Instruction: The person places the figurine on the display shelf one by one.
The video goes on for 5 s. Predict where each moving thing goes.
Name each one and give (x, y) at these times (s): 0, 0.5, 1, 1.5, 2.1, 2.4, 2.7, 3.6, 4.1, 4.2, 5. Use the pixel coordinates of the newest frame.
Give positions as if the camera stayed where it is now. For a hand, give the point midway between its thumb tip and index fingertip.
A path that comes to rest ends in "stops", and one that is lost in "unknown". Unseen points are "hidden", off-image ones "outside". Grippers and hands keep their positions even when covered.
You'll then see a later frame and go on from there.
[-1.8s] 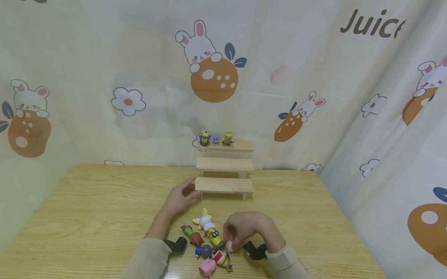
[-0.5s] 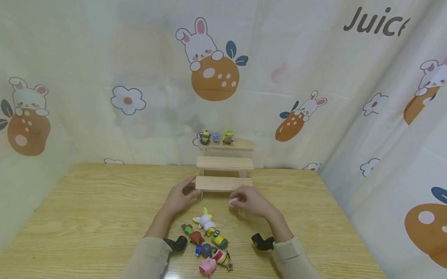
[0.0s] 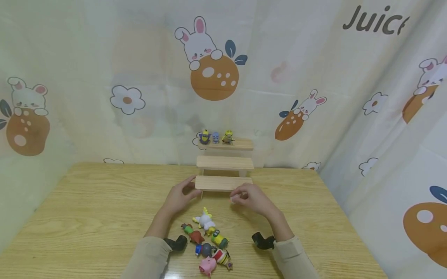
small round pink-white figurine: (235, 199) (235, 196) (236, 193) (241, 177) (244, 142) stops
right hand: (238, 197) (239, 194) (240, 189) (245, 172) (248, 140) (248, 139) (246, 138) (247, 138) (254, 146) (254, 153) (233, 184)

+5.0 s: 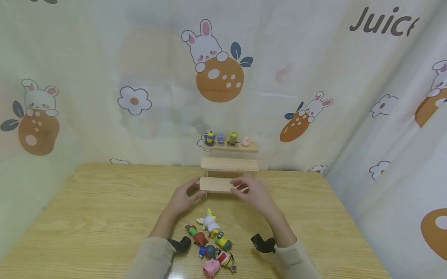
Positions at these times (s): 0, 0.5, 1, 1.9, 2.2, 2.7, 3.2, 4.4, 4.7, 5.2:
brown animal figurine in green shirt: (197, 236) (197, 236) (195, 233) (197, 233) (206, 214) (224, 208) (222, 214) (225, 209) stops
right hand: (237, 186) (206, 233) (203, 235) (206, 227) (216, 205) (229, 200) (229, 210) (229, 202) stops

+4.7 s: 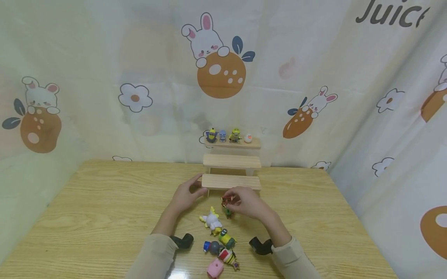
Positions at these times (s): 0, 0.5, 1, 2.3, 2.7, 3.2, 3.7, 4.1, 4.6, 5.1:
brown animal figurine in green shirt: (228, 205) (228, 205) (228, 204) (213, 150) stops
right hand: (232, 200) (233, 200) (233, 199) (222, 143) (222, 142) (223, 141) (223, 141) (230, 161) (220, 205) (216, 213)

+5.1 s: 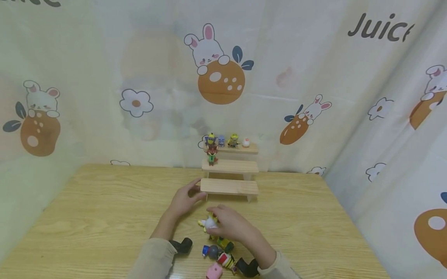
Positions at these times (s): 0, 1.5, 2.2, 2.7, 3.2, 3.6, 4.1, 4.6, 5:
white-hooded yellow Pikachu figurine: (210, 225) (228, 211) (228, 210) (227, 206) stops
right hand: (215, 217) (234, 205) (231, 209) (231, 198) (233, 199) (236, 197) (230, 204) (228, 207) (231, 200)

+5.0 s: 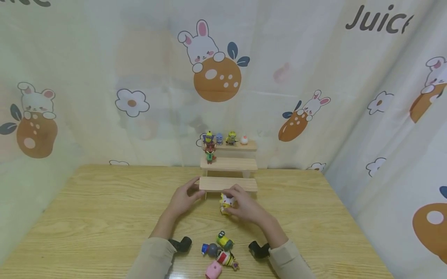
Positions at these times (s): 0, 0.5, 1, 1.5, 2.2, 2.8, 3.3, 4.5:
white-hooded yellow Pikachu figurine: (226, 204) (229, 205) (228, 205) (227, 205) (228, 163) (224, 156) stops
right hand: (230, 199) (235, 200) (234, 204) (233, 204) (235, 163) (231, 153) stops

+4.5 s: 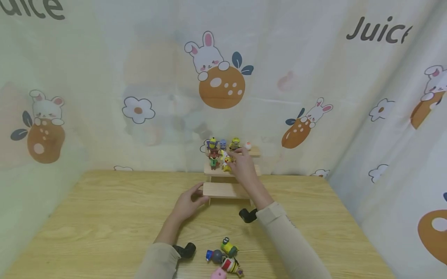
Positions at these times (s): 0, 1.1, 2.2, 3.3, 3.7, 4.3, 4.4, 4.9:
yellow minion figurine in green overalls: (229, 247) (229, 247) (229, 246) (235, 213) stops
right hand: (235, 156) (230, 209) (227, 235) (240, 206) stops

